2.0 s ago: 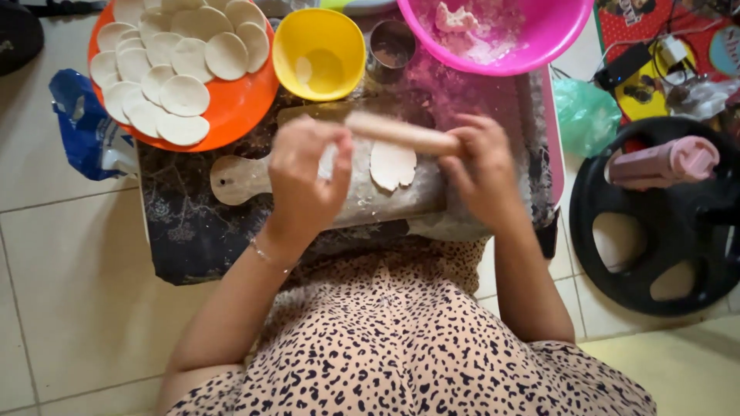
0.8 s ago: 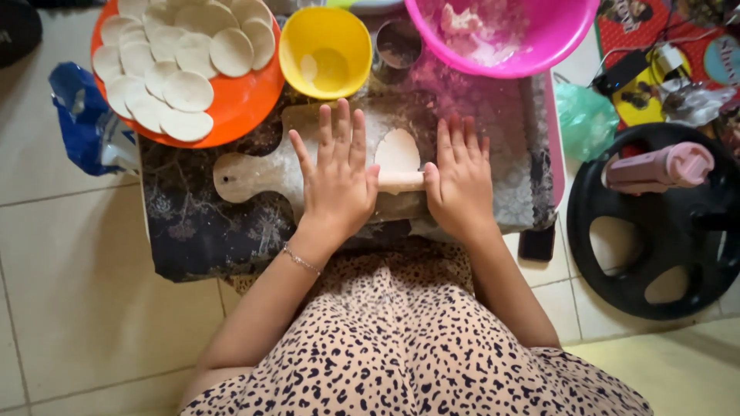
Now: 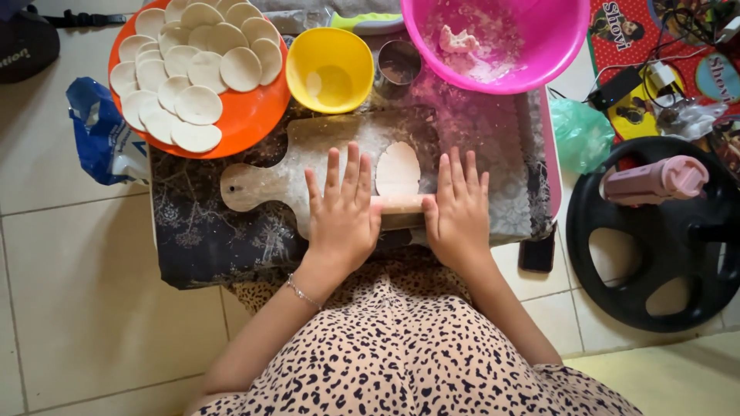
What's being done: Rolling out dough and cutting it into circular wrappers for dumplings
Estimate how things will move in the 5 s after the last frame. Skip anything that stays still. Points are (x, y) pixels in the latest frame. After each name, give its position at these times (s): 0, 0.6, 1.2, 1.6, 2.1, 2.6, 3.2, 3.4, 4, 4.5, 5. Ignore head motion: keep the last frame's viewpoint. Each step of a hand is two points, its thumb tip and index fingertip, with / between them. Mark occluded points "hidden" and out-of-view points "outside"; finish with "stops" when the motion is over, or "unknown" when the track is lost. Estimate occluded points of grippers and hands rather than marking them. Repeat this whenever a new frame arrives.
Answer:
wooden rolling pin: (400, 205) (409, 201) (463, 115) (458, 116) (457, 120) (464, 116) (393, 174) (401, 168) (395, 170) (396, 169) (398, 181)
flat round dough wrapper: (398, 170) (402, 170) (402, 170) (407, 174) (408, 176) (418, 155) (394, 166) stops
left hand: (380, 202)/(367, 156) (382, 201)/(374, 160) (406, 179)/(381, 135) (407, 188)/(405, 140) (405, 187)/(394, 147) (412, 149)/(410, 129) (359, 139)/(357, 128) (371, 144)/(360, 100) (341, 145)/(336, 85) (355, 137)/(316, 90) (366, 162)/(334, 114)
right hand: (424, 198)/(442, 156) (445, 192)/(456, 152) (472, 150)/(492, 131) (466, 148)/(488, 130) (465, 152)/(486, 133) (470, 148)/(491, 131) (418, 185)/(418, 163) (434, 151)/(437, 126) (428, 132)/(439, 124) (434, 131)/(444, 127) (433, 154)/(452, 113)

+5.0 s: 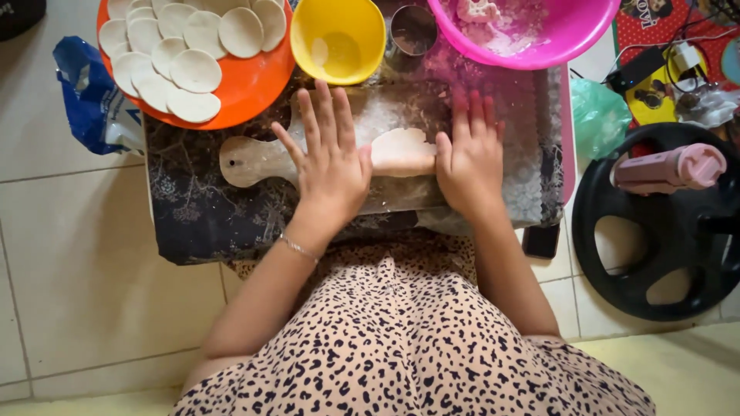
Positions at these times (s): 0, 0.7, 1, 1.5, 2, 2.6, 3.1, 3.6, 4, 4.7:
wooden rolling pin: (402, 165) (401, 172) (402, 154) (401, 144) (401, 171) (399, 137) (400, 131) (399, 174) (396, 135) (388, 126)
left hand: (369, 144)/(337, 91) (367, 159)/(347, 103) (374, 128)/(337, 74) (379, 102)/(337, 50) (377, 158)/(348, 108) (380, 95)/(335, 39) (386, 80)/(341, 26) (383, 175)/(355, 124) (382, 99)/(341, 44) (358, 59)/(322, 2)
right hand: (441, 137)/(463, 93) (436, 147)/(459, 107) (437, 116)/(459, 83) (431, 100)/(446, 64) (426, 154)/(443, 112) (430, 96)/(446, 61) (429, 93)/(448, 59) (418, 179)/(444, 134) (413, 110)/(437, 61) (407, 134)/(404, 110)

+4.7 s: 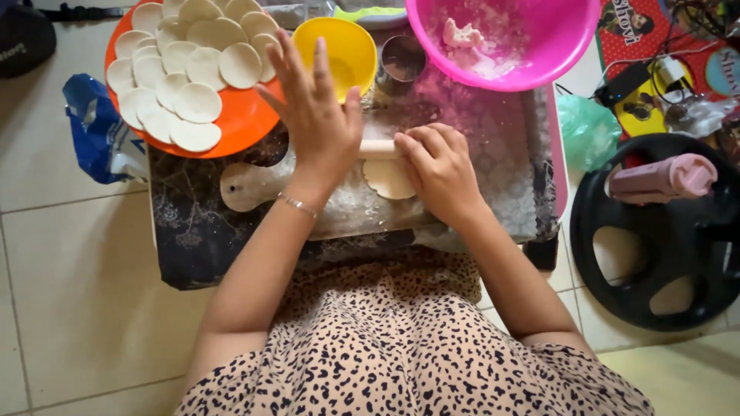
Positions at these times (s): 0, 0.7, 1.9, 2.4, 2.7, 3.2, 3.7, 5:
wooden rolling pin: (383, 149) (491, 126) (492, 134) stops
flat round dough wrapper: (391, 174) (391, 174) (391, 174) (391, 174) (391, 174) (392, 176) (394, 173) (406, 168)
round metal cutter: (401, 62) (401, 62) (407, 170) (406, 171) (405, 171) (398, 169) (400, 165) (463, 165)
left hand: (354, 87)/(319, 38) (287, 141)/(291, 120) (400, 207)/(390, 146) (403, 206)/(390, 149) (397, 205)/(382, 142) (328, 177)/(308, 142) (326, 175)/(309, 142) (388, 170)/(389, 129)
right hand: (402, 156)/(398, 134) (457, 125)/(471, 90) (409, 196)/(420, 181) (407, 197)/(414, 140) (396, 192)/(410, 131) (377, 177)/(379, 170) (379, 170)/(383, 167) (474, 138)/(468, 135)

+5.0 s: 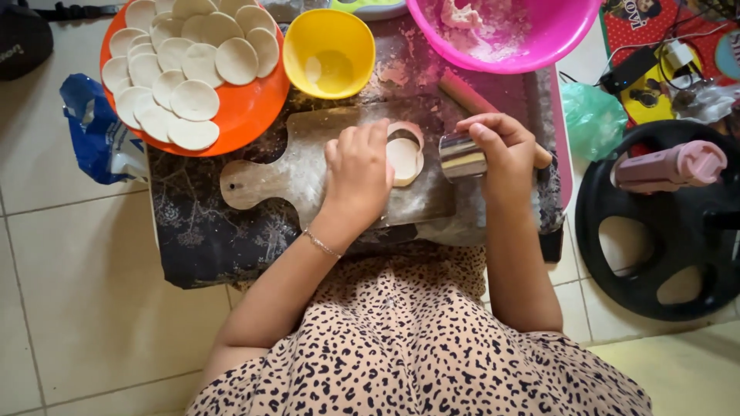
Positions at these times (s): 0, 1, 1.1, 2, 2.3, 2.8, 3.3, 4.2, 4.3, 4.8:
flat round dough wrapper: (401, 159) (401, 159) (401, 159) (402, 177) (279, 122) (201, 83) (217, 87) stops
round metal cutter: (462, 155) (387, 70) (386, 68) (407, 72) stops
ring of scrap dough: (400, 141) (327, 167) (327, 165) (327, 166) (327, 166) (327, 166) (327, 166) (336, 168) stops
small lump of dough: (464, 16) (464, 16) (464, 16) (464, 16) (464, 16) (464, 16) (464, 16) (472, 25) stops
left hand: (387, 163)/(387, 121) (406, 173)/(390, 137) (406, 172)/(389, 137) (404, 169)/(405, 150) (274, 110)/(281, 100) (190, 70)/(194, 65) (329, 165)/(310, 124) (337, 195)/(318, 150) stops
right hand: (473, 127)/(467, 124) (369, 67)/(376, 53) (366, 65)/(375, 45) (467, 95)/(486, 78) (468, 90)/(489, 76) (475, 90)/(496, 78) (497, 33)/(503, 14) (481, 37)/(470, 37) (479, 37)/(469, 41) (493, 28)/(490, 47)

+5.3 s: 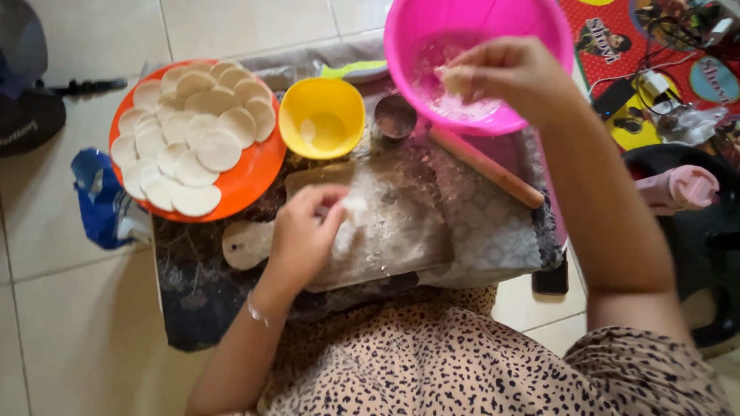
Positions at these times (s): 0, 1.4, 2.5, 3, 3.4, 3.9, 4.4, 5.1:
small lump of dough: (456, 80) (342, 181) (348, 206) (390, 175) (394, 175) (398, 174) stops
left hand: (341, 212)/(344, 195) (320, 139)/(337, 147) (314, 166)/(368, 169) (291, 162)/(350, 158) (357, 184)/(366, 174) (314, 205)/(342, 186) (293, 191)/(332, 184) (283, 178)/(323, 173)
right hand: (461, 80)/(456, 74) (335, 208)/(326, 172) (342, 233)/(338, 191) (399, 162)/(386, 157) (426, 115)/(418, 177) (405, 135)/(370, 167) (407, 133)/(407, 191) (381, 171)/(381, 174)

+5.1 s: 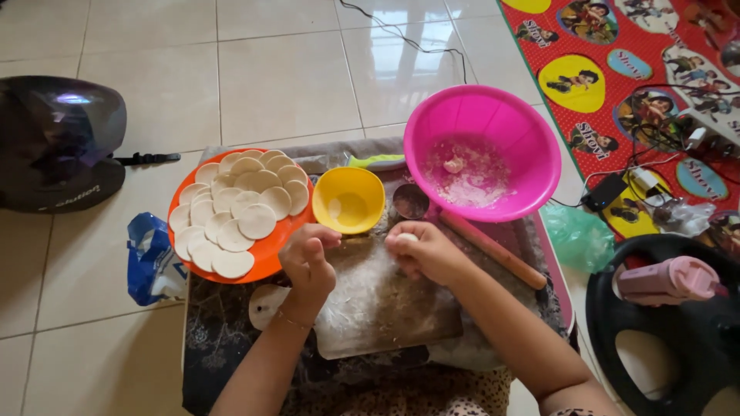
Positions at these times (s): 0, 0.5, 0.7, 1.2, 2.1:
right hand: (390, 241)/(390, 243) (401, 213)/(407, 261) (398, 214)/(399, 257) (356, 258)/(352, 247) (395, 226)/(394, 238)

